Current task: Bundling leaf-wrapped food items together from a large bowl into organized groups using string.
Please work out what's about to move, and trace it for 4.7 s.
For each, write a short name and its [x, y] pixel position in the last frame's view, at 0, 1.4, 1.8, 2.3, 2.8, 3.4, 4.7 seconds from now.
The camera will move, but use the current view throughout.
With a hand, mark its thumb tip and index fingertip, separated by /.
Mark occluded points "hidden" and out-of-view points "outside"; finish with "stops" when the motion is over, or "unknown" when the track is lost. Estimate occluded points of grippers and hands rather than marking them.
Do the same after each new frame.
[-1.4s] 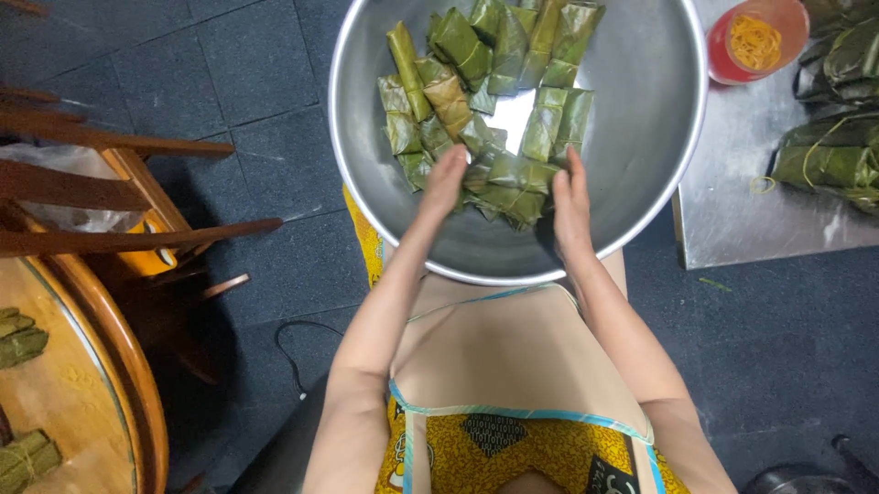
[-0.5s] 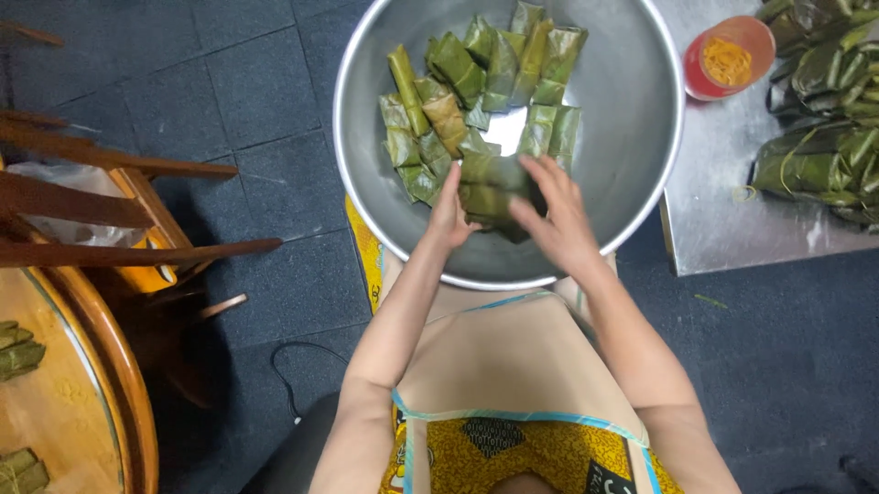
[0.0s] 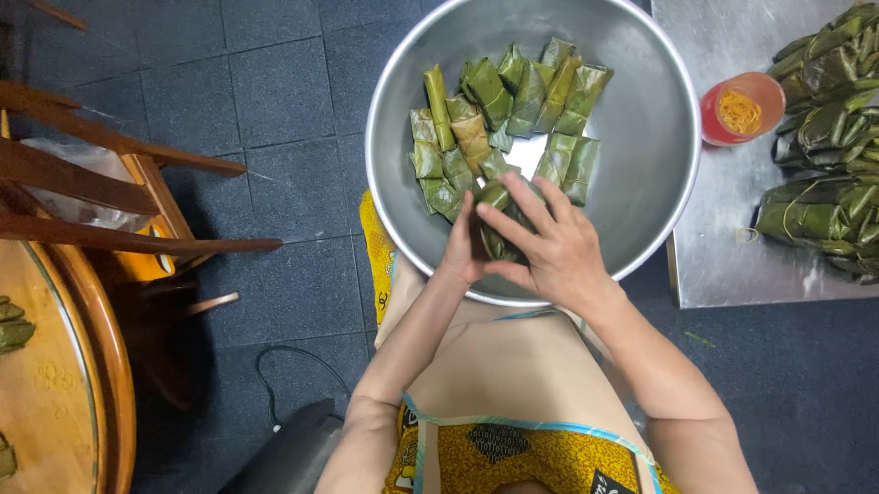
tied bundle of leaf-wrapped packets: [503, 226] [544, 211] [567, 209] [567, 209] [567, 209] [578, 217] [555, 213]
brownish leaf-wrapped packet: [470, 137] [472, 133] [469, 139] [555, 215] [562, 239] [619, 228] [580, 254]
left hand: [466, 186]/[514, 187] [476, 149]/[459, 113] [459, 140]/[442, 131] [543, 217]/[537, 203] [534, 225]/[536, 228] [551, 233]/[536, 235] [530, 246]/[536, 249]
right hand: [476, 268]/[479, 209] [566, 217]/[581, 191] [606, 213]/[616, 184] [555, 230]/[564, 204] [563, 247]/[569, 225] [623, 248]/[626, 234] [595, 273]/[593, 254]

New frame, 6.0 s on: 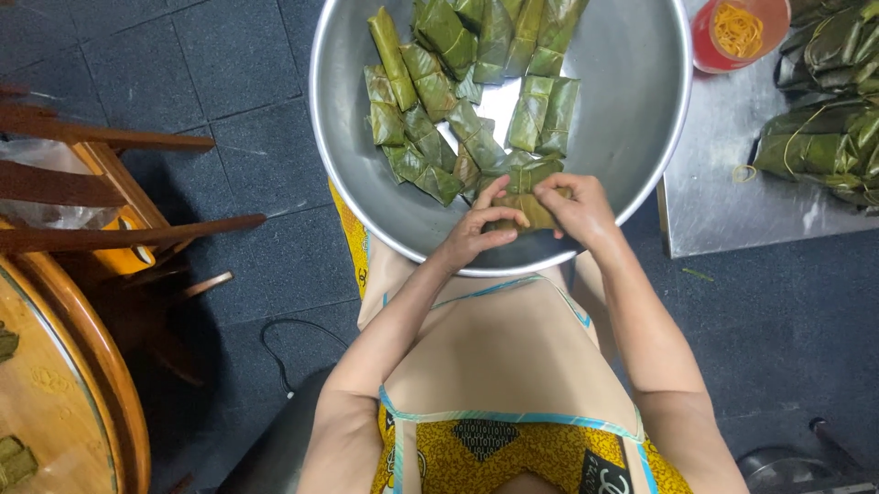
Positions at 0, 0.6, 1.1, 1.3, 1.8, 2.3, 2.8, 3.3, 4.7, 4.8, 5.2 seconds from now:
tied bundle of leaf-wrapped packets: [527, 184] [524, 183] [545, 200] [562, 200] [566, 201] [559, 200] [573, 204] [576, 196] [529, 215] [510, 212] [474, 187]
brownish leaf-wrapped packet: [525, 210] [514, 208] [534, 185] [532, 180] [524, 170] [532, 171] [531, 175] [532, 176] [523, 198] [521, 199] [515, 201]
left hand: [515, 238]/[522, 220] [519, 242]/[523, 223] [519, 210]/[518, 202] [515, 203]/[514, 195] [497, 188]/[497, 185] [502, 187]/[506, 184] [503, 187]/[506, 183] [521, 183]/[511, 153] [440, 153]/[442, 135] [424, 140]/[422, 117] [492, 131]/[472, 112]
right hand: [540, 191]/[533, 192] [524, 176]/[533, 179] [564, 203]/[568, 195] [542, 226]/[560, 198] [517, 226]/[540, 195] [523, 226]/[531, 199] [524, 229]/[520, 203] [528, 224]/[529, 198] [561, 188]/[563, 171] [547, 181]/[546, 166] [530, 179]/[531, 163]

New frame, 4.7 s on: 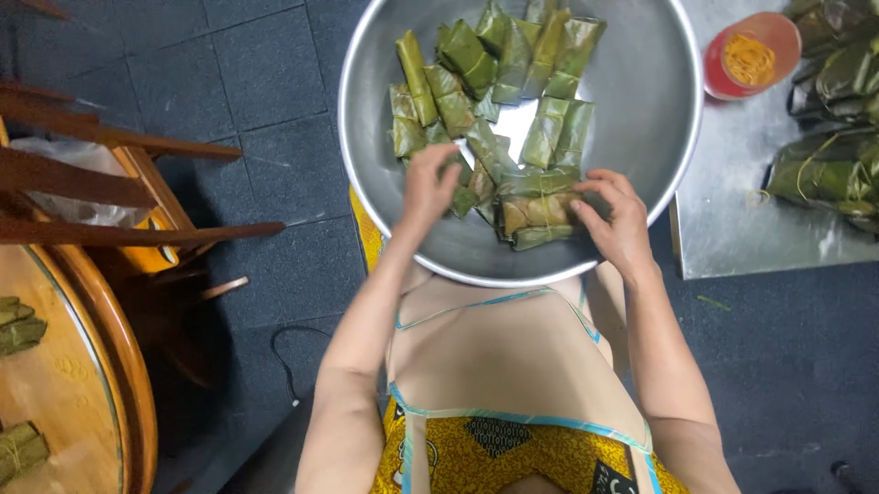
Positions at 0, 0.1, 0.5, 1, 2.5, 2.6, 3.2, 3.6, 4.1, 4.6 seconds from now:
tied bundle of leaf-wrapped packets: [537, 209] [536, 208] [526, 208] [540, 206] [544, 216] [544, 215] [544, 201] [493, 197] [472, 178] [468, 177]
brownish leaf-wrapped packet: [536, 213] [534, 213] [528, 215] [541, 210] [545, 222] [544, 220] [544, 203] [473, 210] [419, 191] hidden
green leaf-wrapped packet: [490, 150] [490, 150] [495, 141] [599, 148] [547, 192] [547, 191] [541, 177] [482, 174] hidden hidden
left hand: [457, 167]/[460, 151] [443, 155]/[442, 133] [508, 148]/[489, 130] [529, 155]/[523, 165] [539, 202]/[541, 192] [537, 201]/[541, 191] [496, 179]/[486, 170] [451, 159]/[490, 156] [426, 143]/[486, 136] [434, 145]/[478, 137]
right hand: [573, 203]/[575, 187] [559, 196]/[559, 182] [543, 194]/[544, 178] [604, 156]/[615, 137] [552, 180]/[551, 175] [547, 179]/[546, 176] [577, 147]/[570, 142] [513, 212]/[520, 136] [479, 216]/[491, 118] [440, 233]/[427, 173]

